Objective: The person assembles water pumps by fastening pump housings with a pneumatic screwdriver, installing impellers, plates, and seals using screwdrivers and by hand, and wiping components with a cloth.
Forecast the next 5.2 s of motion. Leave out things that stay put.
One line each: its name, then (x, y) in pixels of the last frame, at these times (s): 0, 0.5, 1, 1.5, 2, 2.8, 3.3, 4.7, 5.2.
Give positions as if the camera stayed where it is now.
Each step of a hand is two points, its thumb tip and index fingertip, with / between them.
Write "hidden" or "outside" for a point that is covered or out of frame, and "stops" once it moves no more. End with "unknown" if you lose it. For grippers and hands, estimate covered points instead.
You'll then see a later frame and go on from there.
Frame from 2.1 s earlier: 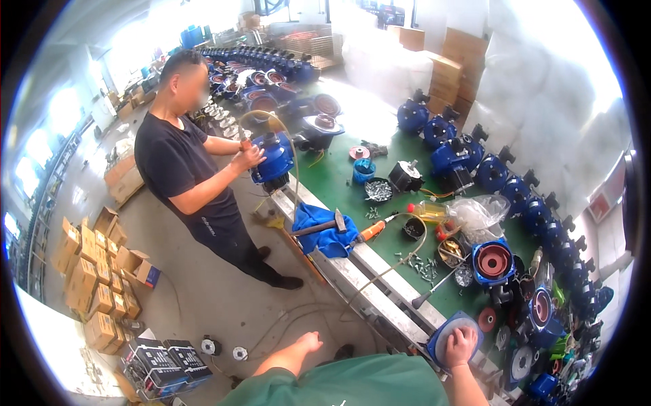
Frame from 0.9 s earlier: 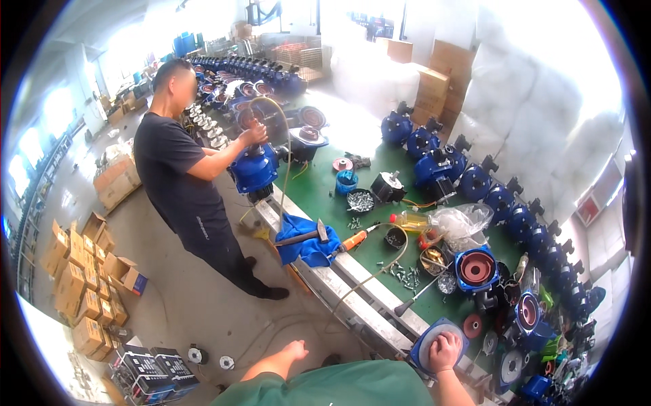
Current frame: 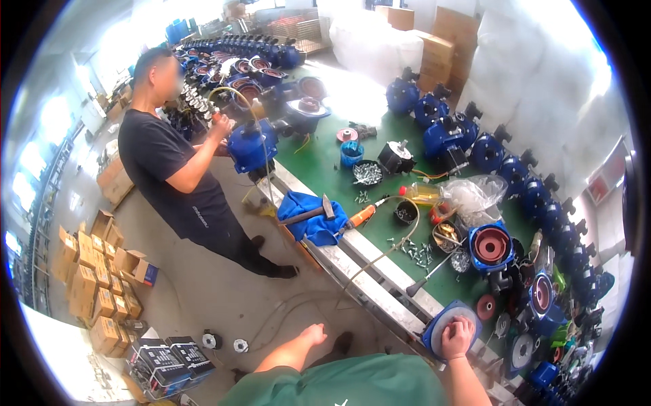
orange pneumatic screwdriver with air hose: (218, 120) (218, 120) (218, 120) (218, 120) (218, 120) (218, 120) hidden (460, 345) (509, 358)
left hand: (326, 336)/(322, 328) (318, 332)/(314, 323) (320, 330)/(316, 320) (340, 288)/(337, 275) (351, 304)/(351, 286) (371, 311)/(378, 297) (350, 265)/(345, 245) (456, 301)/(462, 308) (488, 315)/(492, 309)
right hand: (449, 330)/(453, 327) (448, 328)/(453, 324) (447, 330)/(455, 323) (447, 331)/(454, 325) (445, 331)/(453, 324) (446, 332)/(454, 325) (448, 331)/(455, 324) (424, 347)/(427, 319) (457, 352)/(458, 337)

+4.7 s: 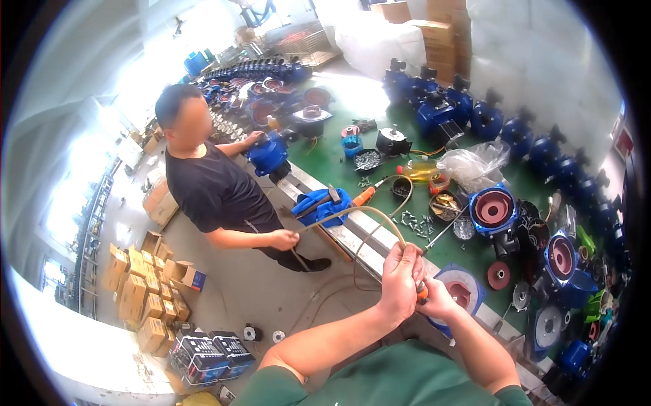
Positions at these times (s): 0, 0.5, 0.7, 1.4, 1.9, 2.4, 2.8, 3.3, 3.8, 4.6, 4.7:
orange pneumatic screwdriver with air hose: (420, 290) (462, 290) (468, 295) (459, 295) (482, 289) (440, 291) (437, 285) (440, 283) (450, 284) (460, 289) (464, 286)
left hand: (409, 244)/(417, 252) (460, 263)/(465, 257) (459, 263)/(463, 259) (417, 312)/(418, 299) (447, 304)/(453, 290) (449, 298)/(451, 287) (458, 295)/(461, 271) (446, 302)/(454, 275) (441, 310)/(446, 280) stops
right hand: (407, 305)/(410, 277) (446, 313)/(446, 296) (451, 313)/(453, 296) (442, 300)/(450, 282) (470, 292)/(480, 274) (448, 299)/(451, 284) (448, 295)/(455, 278) stops

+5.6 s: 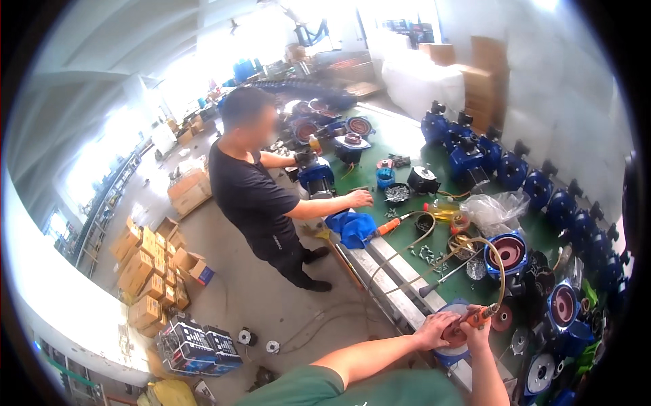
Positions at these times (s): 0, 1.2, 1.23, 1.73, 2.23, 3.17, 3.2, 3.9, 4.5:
orange pneumatic screwdriver with air hose: (475, 319) (475, 331) (476, 331) (496, 334) (501, 347) (478, 344) (478, 344) (421, 270) (386, 246)
left hand: (447, 344)/(458, 315) (453, 334)/(457, 328) (452, 334)/(456, 327) (457, 335)/(460, 329) (437, 286)/(439, 281) (417, 276)/(414, 280) (417, 278)/(415, 283) (419, 285)/(419, 273) (385, 260)/(380, 256)
right hand: (461, 327)/(470, 309) (460, 335)/(469, 319) (461, 333)/(470, 317) (478, 337)/(492, 322) (486, 344)/(500, 331) (462, 343)/(479, 332) (465, 342)/(482, 331) (426, 293)/(442, 274) (460, 346)/(474, 341)

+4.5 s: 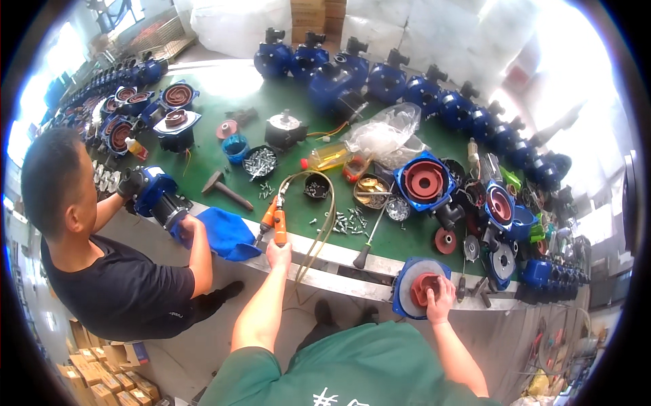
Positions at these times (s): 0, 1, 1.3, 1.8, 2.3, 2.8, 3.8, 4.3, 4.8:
long screwdriver with black and yellow handle: (462, 279) (462, 279) (452, 274) (454, 324) (469, 347) (471, 354) (463, 334) (471, 321) (470, 310)
long screwdriver with black and green handle: (366, 249) (366, 249) (366, 249) (366, 249) (366, 249) (355, 239) (308, 318) (321, 288) (324, 282)
left hand: (288, 243)/(280, 241) (366, 288)/(362, 268) (409, 306)/(417, 270) (410, 305)/(416, 267) (406, 284)/(400, 257) (357, 245)/(350, 237) (309, 321)/(308, 316) (323, 293)/(320, 289) (326, 287)/(316, 282)
right hand: (430, 290)/(439, 278) (437, 293)/(443, 282) (445, 291)/(454, 284) (452, 335)/(450, 328) (462, 353)/(465, 353) (466, 357)/(469, 356) (462, 340)/(465, 331) (471, 328)/(472, 317) (467, 314)/(472, 312)

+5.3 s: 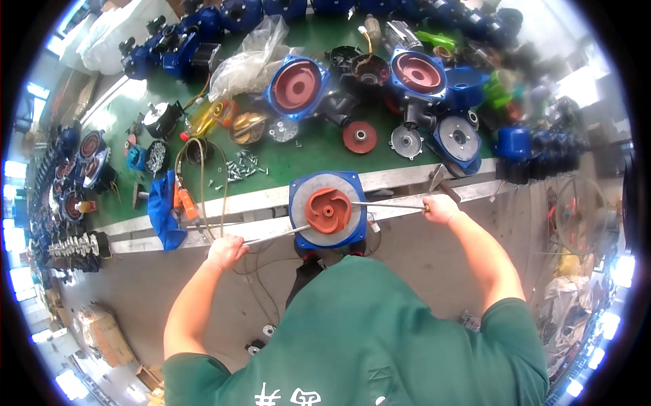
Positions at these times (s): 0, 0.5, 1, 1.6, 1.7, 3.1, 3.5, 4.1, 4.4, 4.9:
red vaned impeller: (329, 211) (327, 211) (318, 204) (316, 198) (315, 196) (315, 196) (315, 196) (316, 203) (282, 182) (243, 210)
long screwdriver with black and yellow handle: (425, 208) (414, 197) (395, 216) (406, 220) (406, 217) (376, 182) stops
long screwdriver with black and green handle: (244, 244) (252, 239) (264, 247) (254, 257) (248, 264) (260, 167) (262, 174) (266, 190) stops
left hand: (247, 249)/(238, 248) (254, 242)/(244, 240) (269, 251)/(263, 250) (258, 261)/(250, 263) (253, 268)/(245, 271) (264, 176)/(263, 161) (305, 196)/(305, 163) (315, 218)/(321, 183) (291, 194)/(288, 166) (230, 206)/(254, 195)
right hand: (424, 209)/(429, 206) (414, 204)/(416, 200) (388, 225)/(390, 223) (395, 226)/(399, 220) (395, 224)/(401, 215) (385, 308)/(390, 303) (387, 296)/(393, 292) (383, 288)/(389, 281) (391, 297)/(397, 293) (399, 280)/(403, 275)

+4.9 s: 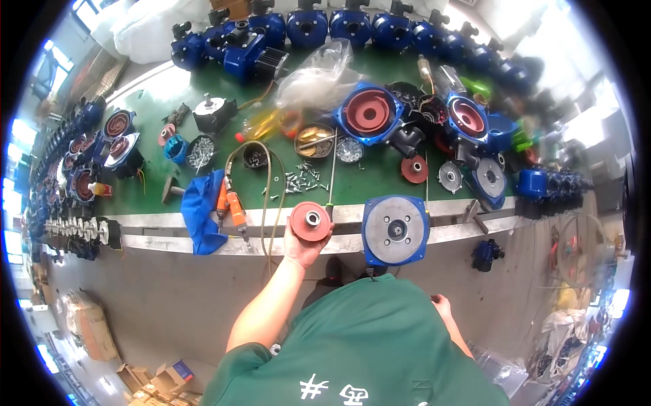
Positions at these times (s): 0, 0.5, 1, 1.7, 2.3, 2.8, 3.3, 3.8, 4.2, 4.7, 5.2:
red vaned impeller: (310, 221) (307, 224) (305, 209) stops
long screwdriver with black and yellow handle: (426, 205) (426, 205) (426, 205) (426, 205) (426, 205) (426, 205) (432, 207) (437, 208) (453, 216) (464, 251) (473, 265)
left hand: (288, 217)/(315, 209) (287, 219)/(309, 213) (297, 206)/(305, 203) (296, 220)/(293, 219) (403, 235)/(407, 228) (402, 235)/(405, 231) (396, 239)/(398, 234) (393, 227)/(394, 218) (395, 225)/(394, 219) (380, 230)/(382, 225) (385, 231)/(388, 225)
right hand: (429, 303)/(431, 298) (426, 300)/(428, 295) (427, 304)/(430, 301) (427, 304)/(429, 299) (435, 218)/(436, 214) (423, 210)/(428, 204) (424, 188)/(428, 181) (435, 217)/(440, 208) (448, 220)/(448, 216) (459, 260)/(464, 252) (466, 269)/(471, 267)

